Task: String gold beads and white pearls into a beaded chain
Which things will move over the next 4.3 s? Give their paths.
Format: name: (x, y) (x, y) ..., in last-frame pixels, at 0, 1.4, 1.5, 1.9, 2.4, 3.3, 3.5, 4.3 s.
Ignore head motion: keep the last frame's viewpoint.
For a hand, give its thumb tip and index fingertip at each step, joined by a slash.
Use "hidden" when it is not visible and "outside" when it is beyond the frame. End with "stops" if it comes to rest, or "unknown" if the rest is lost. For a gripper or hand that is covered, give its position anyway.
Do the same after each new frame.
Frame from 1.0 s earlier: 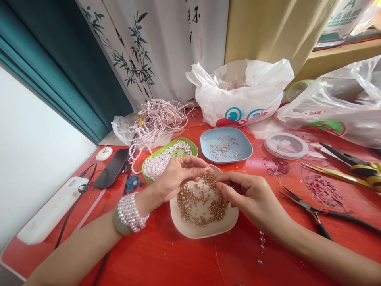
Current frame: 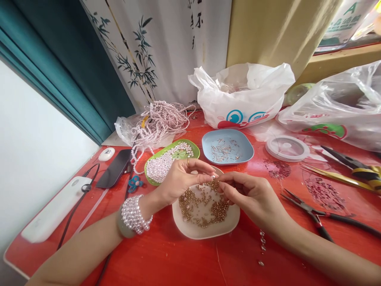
pearl and gold bead chain on thread: (263, 238) (259, 229) (260, 229) (260, 230) (263, 236) (269, 245) stops
small gold bead: hidden hidden hidden hidden (206, 179) (211, 178) stops
left hand: (215, 178)/(213, 172) (198, 189)/(205, 196) (196, 192)/(202, 199) (195, 194)/(199, 202) (207, 181)/(205, 178) (212, 177)/(211, 177) (212, 178)/(212, 178) (214, 180)/(215, 177)
right hand: (221, 185)/(212, 186) (224, 176)/(221, 184) (223, 177)/(221, 184) (223, 178)/(220, 184) (222, 181)/(221, 190) (222, 188)/(223, 196) stops

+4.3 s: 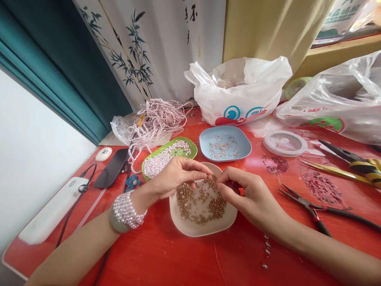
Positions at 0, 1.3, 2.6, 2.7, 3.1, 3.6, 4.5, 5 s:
pearl and gold bead chain on thread: (267, 241) (266, 243) (273, 251) (274, 251) (274, 250) (272, 248) (254, 230) (246, 230)
white pearl: hidden (201, 180) (208, 179) (209, 179) (210, 179) (209, 180) hidden hidden
left hand: (211, 177)/(212, 175) (200, 182)/(202, 180) (208, 179)/(208, 177) (208, 179)/(208, 177) (210, 180)/(210, 177) (209, 178)/(209, 177) (215, 180)/(216, 180) (220, 158)/(219, 156)
right hand: (220, 184)/(221, 194) (219, 183)/(219, 193) (221, 190)/(222, 197) (222, 190)/(222, 198) (222, 190)/(223, 197) (222, 189)/(224, 198) (224, 166)/(217, 175) (224, 169)/(218, 172)

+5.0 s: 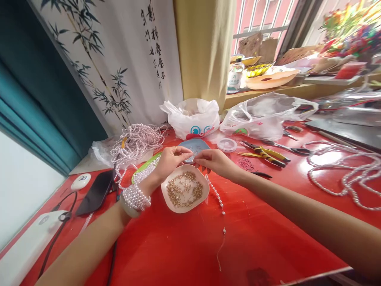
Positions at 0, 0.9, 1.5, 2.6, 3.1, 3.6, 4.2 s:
pearl and gold bead chain on thread: (215, 191) (211, 167) (213, 168) (220, 192) (219, 191) (217, 192) (216, 193)
left hand: (194, 154)/(193, 155) (197, 145)/(197, 146) (192, 150)/(192, 151) (172, 186)/(173, 191) (184, 170)/(184, 171) (185, 165)/(184, 164) (186, 166)/(186, 165)
right hand: (197, 161)/(194, 164) (204, 144)/(201, 146) (201, 151)/(197, 153) (193, 170)/(192, 173) (192, 171)/(190, 174) (194, 172)/(195, 178) (195, 174)/(194, 179)

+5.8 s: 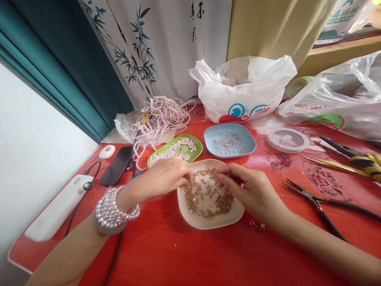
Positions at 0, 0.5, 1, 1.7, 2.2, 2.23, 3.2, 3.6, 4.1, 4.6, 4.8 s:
pearl and gold bead chain on thread: (260, 226) (256, 227) (257, 227) (257, 228) (256, 227) (256, 227) (258, 229) (259, 229) (259, 229) (252, 229) (252, 228)
small gold bead: hidden hidden hidden hidden hidden hidden hidden hidden (207, 181) (209, 170) (209, 170)
left hand: (189, 180)/(189, 186) (207, 168)/(207, 167) (208, 169)/(207, 167) (209, 171)/(208, 167) (209, 172)/(207, 168) (209, 173)/(207, 168) (200, 179)/(203, 181) (198, 194)/(205, 201) (204, 181)/(207, 182) (209, 172)/(208, 168) (209, 172)/(209, 169)
right hand: (220, 175)/(216, 180) (219, 183)/(217, 193) (219, 185)/(219, 196) (219, 185)/(219, 196) (221, 186)/(219, 195) (221, 186)/(220, 195) (215, 177)/(212, 184) (217, 178)/(212, 182) (216, 178)/(212, 184) (217, 188)/(216, 198) (219, 187)/(218, 198)

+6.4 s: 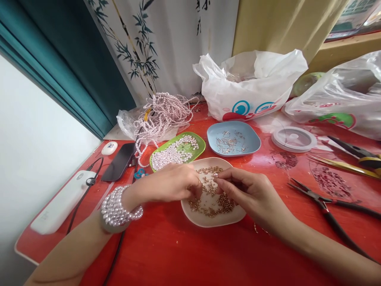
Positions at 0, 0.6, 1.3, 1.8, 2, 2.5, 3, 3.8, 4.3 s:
pearl and gold bead chain on thread: (260, 230) (256, 230) (257, 228) (263, 231) (268, 236) (266, 233) (278, 230) (299, 216) (300, 207)
white pearl: hidden (210, 173) (211, 172) (209, 174) (213, 176) (213, 180) (219, 165) hidden hidden
left hand: (192, 192)/(199, 203) (211, 172)/(212, 171) (212, 174)/(210, 172) (213, 177)/(209, 173) (215, 178)/(211, 175) (214, 181)/(211, 178) (218, 168)/(218, 169) (272, 134)/(269, 136) (246, 110)/(240, 113)
right hand: (219, 181)/(215, 190) (220, 189)/(220, 200) (221, 188)/(221, 198) (220, 186)/(221, 197) (221, 188)/(221, 197) (222, 189)/(222, 199) (224, 178)/(216, 180) (269, 151)/(255, 157) (283, 160)/(271, 171)

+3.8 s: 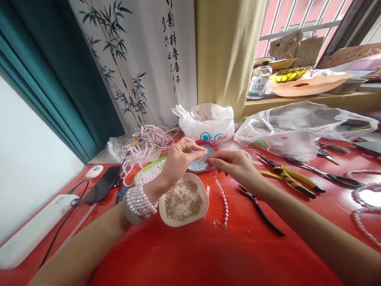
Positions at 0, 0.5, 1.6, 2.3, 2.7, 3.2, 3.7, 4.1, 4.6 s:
pearl and gold bead chain on thread: (224, 197) (228, 194) (234, 189) (226, 195) (221, 195) (232, 193) (234, 192) (238, 193) (233, 193)
left hand: (207, 152)/(206, 153) (197, 139)/(194, 141) (190, 152)/(188, 153) (197, 150)/(194, 151) (195, 158)/(195, 158) (176, 181)/(179, 184) (176, 184)/(174, 190) (182, 182)/(183, 183) (183, 177)/(182, 175)
right hand: (209, 162)/(205, 167) (218, 167)/(216, 175) (255, 206)/(252, 215) (222, 167)/(218, 166) (193, 165)/(190, 165) (193, 179)/(192, 183) (193, 180)/(191, 183) (193, 181)/(191, 185) (189, 188)/(189, 195)

